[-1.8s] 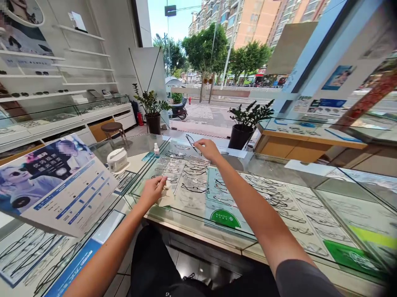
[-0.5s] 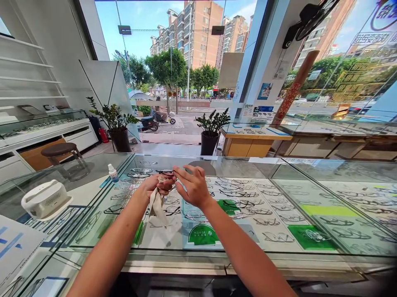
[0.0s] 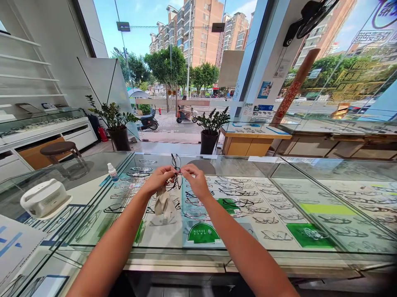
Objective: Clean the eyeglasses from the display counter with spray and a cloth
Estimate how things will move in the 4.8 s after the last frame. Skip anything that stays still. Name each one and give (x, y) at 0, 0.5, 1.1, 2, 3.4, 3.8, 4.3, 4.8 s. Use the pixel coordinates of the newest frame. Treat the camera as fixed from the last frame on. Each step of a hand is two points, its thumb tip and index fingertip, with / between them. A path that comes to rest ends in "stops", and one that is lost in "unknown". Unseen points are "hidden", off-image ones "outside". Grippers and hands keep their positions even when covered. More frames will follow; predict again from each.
black round-frame eyeglasses: (177, 172) (179, 174) (183, 175) (177, 167) (200, 159) stops
small white spray bottle: (112, 172) (112, 172) (112, 172) (112, 172) (112, 172) (112, 172) (111, 170) (113, 156)
left hand: (179, 172)/(174, 176) (179, 173)/(174, 179) (162, 164)/(157, 170) (172, 166)/(170, 168) (167, 166)/(166, 168) (136, 159)/(137, 157) (130, 165)/(120, 165) (130, 157)/(119, 146)
right hand: (180, 170)/(178, 174) (183, 171)/(182, 173) (187, 174)/(189, 177) (186, 170)/(187, 172) (202, 159)/(204, 159) stops

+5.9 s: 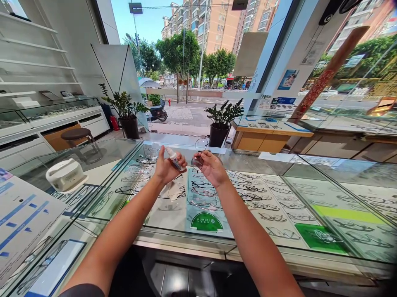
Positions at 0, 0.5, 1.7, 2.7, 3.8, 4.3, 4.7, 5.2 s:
black round-frame eyeglasses: (199, 153) (187, 158) (194, 155) stops
small white spray bottle: (174, 159) (178, 158) (182, 165) (153, 146) (110, 163) (116, 164) stops
left hand: (165, 142)/(176, 160) (179, 154)/(180, 162) (189, 161)/(184, 166) (159, 148)/(156, 145) (116, 168)/(112, 164) (119, 166)/(118, 162) (120, 166)/(115, 161) (140, 158)/(137, 153)
right hand: (200, 154)/(202, 155) (187, 163)/(188, 165) (193, 157)/(194, 159) (195, 156)/(197, 156) stops

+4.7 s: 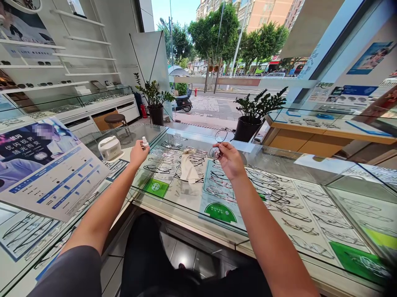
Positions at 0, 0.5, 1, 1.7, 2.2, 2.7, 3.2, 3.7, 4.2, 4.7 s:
black round-frame eyeglasses: (218, 144) (219, 144) (221, 142) (221, 142) (216, 143) (225, 140) (237, 138) (237, 138) (233, 142) (222, 143)
beige cleaning cloth: (188, 168) (188, 168) (191, 169) (204, 154) (203, 154) (201, 155) (204, 160) (205, 165) (205, 152) (204, 152)
left hand: (148, 148)/(144, 143) (165, 142)/(163, 137) (188, 151)/(188, 151) (206, 132)/(198, 134) (200, 140)/(195, 142) (213, 148)/(205, 142) (212, 155)/(210, 156) (209, 164)/(214, 161) (207, 157)/(207, 156) (213, 152)/(204, 145)
right hand: (219, 145)/(220, 146) (220, 145)/(220, 145) (222, 144)/(222, 145) (222, 144)/(223, 145) (216, 147)/(216, 148) (225, 141)/(225, 143) (238, 138)/(239, 139) (238, 137)/(238, 139) (233, 139)/(235, 140) (224, 143)/(224, 144)

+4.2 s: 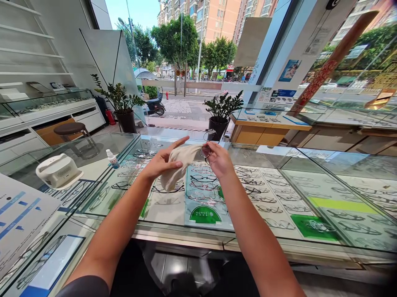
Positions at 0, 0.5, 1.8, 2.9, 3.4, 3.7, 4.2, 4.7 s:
black round-frame eyeglasses: (207, 145) (197, 148) (194, 147) (191, 147) stops
beige cleaning cloth: (179, 163) (177, 165) (189, 160) stops
left hand: (183, 165)/(183, 164) (189, 159)/(179, 152) (192, 157)/(185, 158) (190, 158)/(191, 158) (193, 160)/(191, 162) (190, 155)/(189, 157) (194, 162)/(192, 159) (189, 153)/(188, 161)
right hand: (206, 142)/(208, 143) (199, 148)/(198, 149) (192, 149)/(193, 152) (191, 151)/(190, 152) (191, 150)/(191, 152) (189, 152)/(190, 154) (190, 151)/(192, 152) (191, 151)/(193, 152)

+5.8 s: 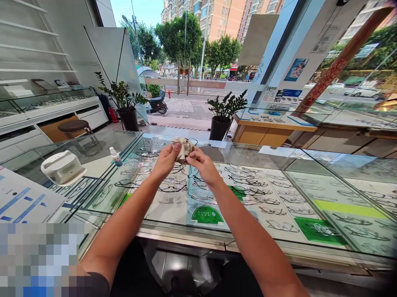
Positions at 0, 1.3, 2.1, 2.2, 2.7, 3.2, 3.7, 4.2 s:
black round-frame eyeglasses: (187, 153) (185, 156) (208, 145) (205, 146) (195, 153) (198, 142) (212, 95) (213, 101)
beige cleaning cloth: (182, 149) (177, 150) (178, 157) (178, 159) (176, 154) (173, 148) (171, 108) (176, 112)
left hand: (181, 143)/(185, 149) (182, 144)/(182, 149) (177, 150)/(177, 149) (176, 152)/(177, 147) (193, 160)/(188, 142) (193, 147)/(182, 132) (205, 104)/(183, 83) (207, 112)/(189, 93)
right hand: (186, 157)/(187, 161) (185, 157)/(186, 161) (210, 144)/(210, 147) (208, 145)/(208, 149) (198, 155)/(199, 161) (205, 152)/(213, 134) (236, 110)/(248, 87) (228, 113)/(235, 90)

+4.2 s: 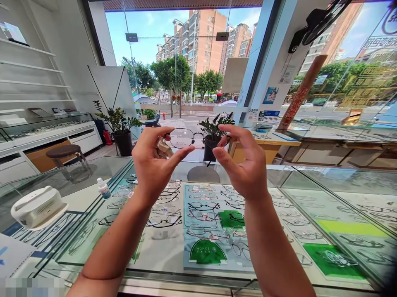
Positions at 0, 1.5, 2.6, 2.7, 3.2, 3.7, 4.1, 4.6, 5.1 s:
black round-frame eyeglasses: (198, 138) (203, 139) (200, 135) (200, 134) (201, 134) (201, 136) (200, 136) (196, 133) (193, 131)
beige cleaning cloth: (163, 148) (168, 152) (170, 146) (170, 146) (170, 150) (170, 150) (169, 150) (171, 154) (167, 148)
left hand: (194, 147)/(175, 130) (198, 153)/(182, 134) (190, 146)/(181, 129) (191, 147)/(181, 129) (195, 147)/(182, 130) (195, 147)/(182, 130) (194, 146)/(181, 130) (185, 143)/(179, 128) (187, 140)/(169, 123)

